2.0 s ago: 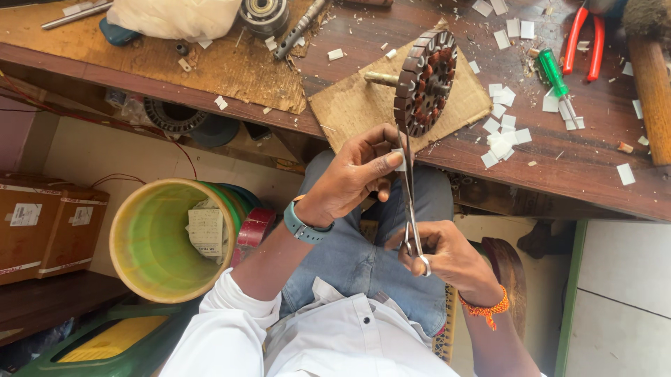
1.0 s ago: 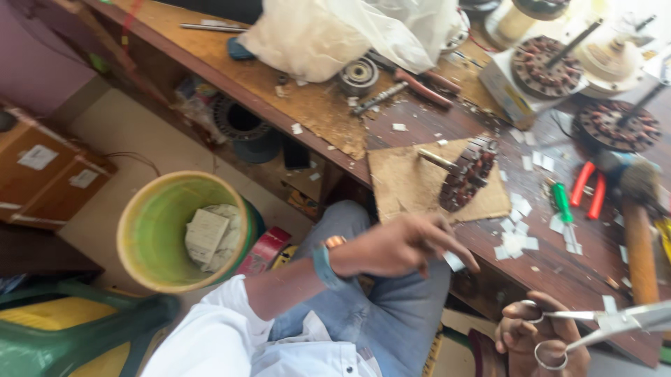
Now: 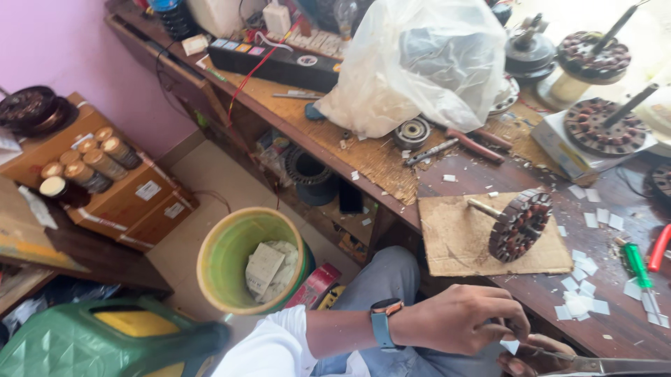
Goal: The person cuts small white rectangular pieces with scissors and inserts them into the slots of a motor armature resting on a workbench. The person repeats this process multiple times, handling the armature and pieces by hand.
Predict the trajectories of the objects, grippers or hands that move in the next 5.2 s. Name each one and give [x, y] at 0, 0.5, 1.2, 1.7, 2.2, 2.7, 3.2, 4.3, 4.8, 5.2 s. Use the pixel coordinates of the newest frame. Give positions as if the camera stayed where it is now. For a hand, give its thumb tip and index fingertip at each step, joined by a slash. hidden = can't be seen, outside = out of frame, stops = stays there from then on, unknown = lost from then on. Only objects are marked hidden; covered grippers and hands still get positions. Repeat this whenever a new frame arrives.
steel scissors: [613, 369] [611, 367] outside [603, 372] outside [612, 368] [576, 346] [509, 348] [609, 358] [530, 362]
small white insulation piece: [511, 346] hidden hidden hidden hidden [463, 276] [471, 260] [490, 290] [463, 269] [477, 276]
left hand: [507, 340]/[515, 338] [503, 353]/[523, 351] [515, 356]/[522, 353] [517, 345]/[525, 317] [512, 361]/[517, 359] [482, 281]/[483, 285] [464, 239]/[474, 244] [483, 285]/[489, 271] [460, 261]/[465, 252] [473, 271]/[476, 261]
right hand: [505, 339]/[507, 310] [515, 357]/[527, 341] [512, 362]/[525, 355] [512, 354]/[527, 346] [505, 357]/[522, 352] [521, 358]/[540, 345] [523, 365]/[508, 346] [488, 366]/[466, 354] outside/[539, 372] outside

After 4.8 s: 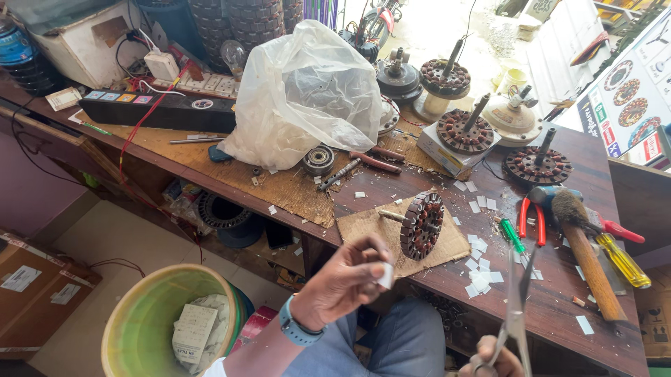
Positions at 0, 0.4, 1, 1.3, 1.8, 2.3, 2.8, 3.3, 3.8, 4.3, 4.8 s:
steel scissors: [515, 317] [461, 342] [421, 334] [422, 326] [420, 324] [419, 318] [420, 321] [419, 321] [419, 329] [418, 332] [421, 337]
small white insulation piece: [385, 275] [399, 279] [418, 294] [423, 288] [420, 284] [418, 279] [416, 279] [414, 280] [409, 283] stops
left hand: [380, 269]/[384, 259] [394, 275]/[396, 265] [416, 291]/[428, 278] [419, 282]/[430, 281] [415, 280]/[429, 276] [415, 274]/[427, 271] [413, 274]/[422, 271] [409, 274]/[420, 272] [404, 274]/[413, 271] [403, 277]/[412, 274] [401, 278]/[410, 275]
right hand: [502, 366]/[470, 349] outside/[424, 376] outside/[392, 364] outside/[394, 376] outside/[397, 376] outside/[396, 370] outside/[400, 376] outside outside outside outside

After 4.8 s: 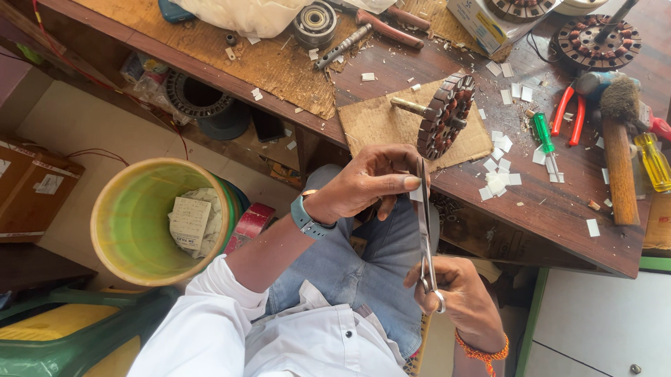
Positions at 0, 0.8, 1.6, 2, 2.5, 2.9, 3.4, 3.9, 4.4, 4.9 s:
steel scissors: [426, 239] [593, 216] [569, 190] stops
small white insulation piece: [417, 191] [384, 157] [440, 200] [435, 210] [438, 216] [440, 196] [438, 190] [438, 194] [438, 207] [437, 221]
left hand: [413, 180]/[423, 177] [376, 150]/[382, 145] [432, 204]/[446, 167] [430, 212]/[436, 198] [435, 216]/[435, 205] [429, 195]/[425, 191] [424, 191]/[423, 188] [431, 193]/[430, 189] [427, 246]/[433, 230] [433, 227]/[427, 224]
right hand: [424, 304]/[412, 288] [575, 239]/[598, 235] [441, 216]/[448, 198] [439, 220]/[445, 214] [440, 220]/[445, 214] [443, 196]/[457, 192] [437, 193]/[453, 181] [440, 193]/[446, 191] [437, 228]/[442, 221] [436, 232]/[446, 221]

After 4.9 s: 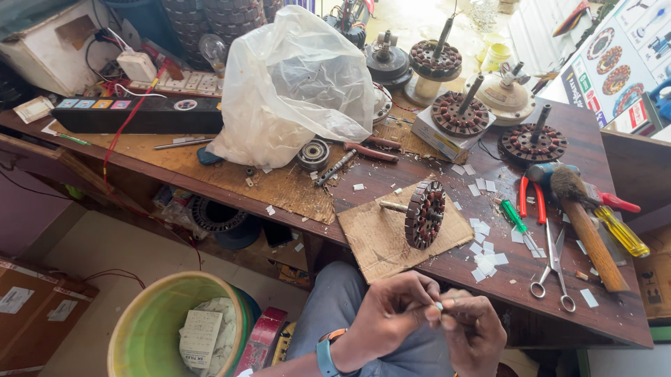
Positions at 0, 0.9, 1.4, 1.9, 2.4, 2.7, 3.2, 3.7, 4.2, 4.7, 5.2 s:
slotted motor armature with steel shaft: [425, 214] [425, 214] [432, 200] stops
small white insulation piece: [439, 306] [436, 244] [438, 200] [436, 192] [442, 193] [442, 194] hidden hidden hidden hidden hidden
left hand: [435, 312]/[430, 309] [420, 252]/[402, 212] [433, 212]/[423, 192] [441, 221]/[421, 184] [443, 226]/[422, 186] [444, 227]/[424, 189] [446, 227]/[424, 185] [443, 228]/[427, 192] [445, 231]/[408, 180] [451, 234]/[429, 184] [453, 227]/[429, 177]
right hand: [442, 318]/[449, 306] [440, 250]/[444, 249] [444, 201]/[446, 199] [438, 196]/[443, 193] [447, 196]/[451, 191] [442, 197]/[446, 193] [440, 195]/[442, 189] [450, 212]/[449, 195] [452, 230]/[452, 196] [462, 247]/[449, 197] [459, 244]/[442, 190]

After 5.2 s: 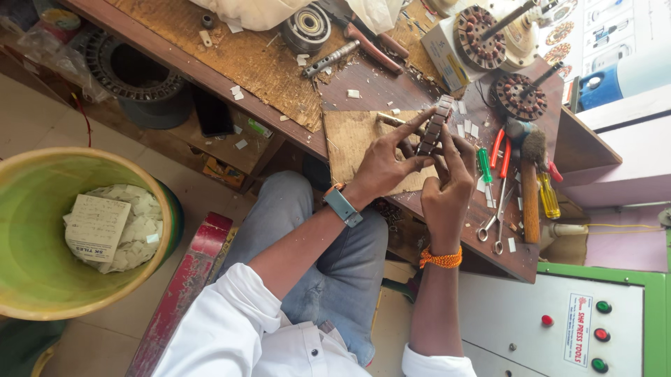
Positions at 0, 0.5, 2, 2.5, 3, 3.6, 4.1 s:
slotted motor armature with steel shaft: [435, 128] [454, 139] hidden [425, 134] stops
small white insulation piece: hidden hidden hidden hidden [82, 204] [229, 165] [356, 131]
left hand: [434, 165]/[433, 105] [447, 179]/[464, 119] [152, 237]/[145, 224] [152, 224]/[157, 183] [103, 190]/[94, 155] [338, 144]/[364, 121] [323, 247]/[335, 241]
right hand: [438, 183]/[445, 124] [456, 183]/[471, 142] unknown

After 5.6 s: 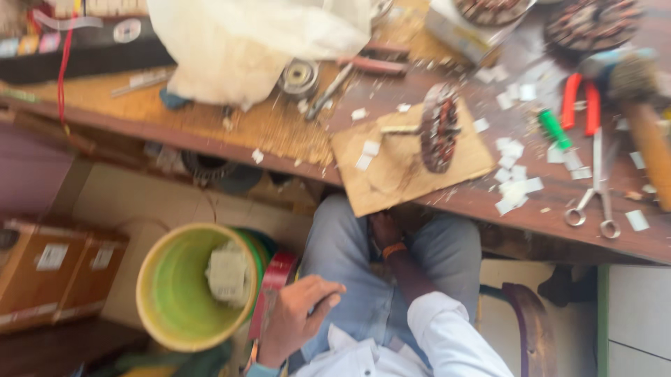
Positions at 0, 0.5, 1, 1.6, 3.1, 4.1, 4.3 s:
steel scissors: [599, 183] [599, 183] [599, 183] [599, 183] [599, 183] [603, 216] [596, 240]
small white insulation piece: [371, 148] [371, 148] [371, 148] [371, 148] [413, 281] [374, 248] [398, 256]
left hand: [338, 296]/[339, 288] [338, 308]/[334, 299] [328, 282]/[327, 273] [364, 151]/[360, 138] [415, 283]/[418, 279] [376, 246]/[379, 245] [390, 252]/[391, 250]
right hand: [361, 212]/[366, 203] [375, 204]/[380, 196] [378, 208]/[379, 195] [421, 233]/[415, 227] [408, 274]/[429, 230] [592, 260]/[640, 236] [583, 274]/[617, 245]

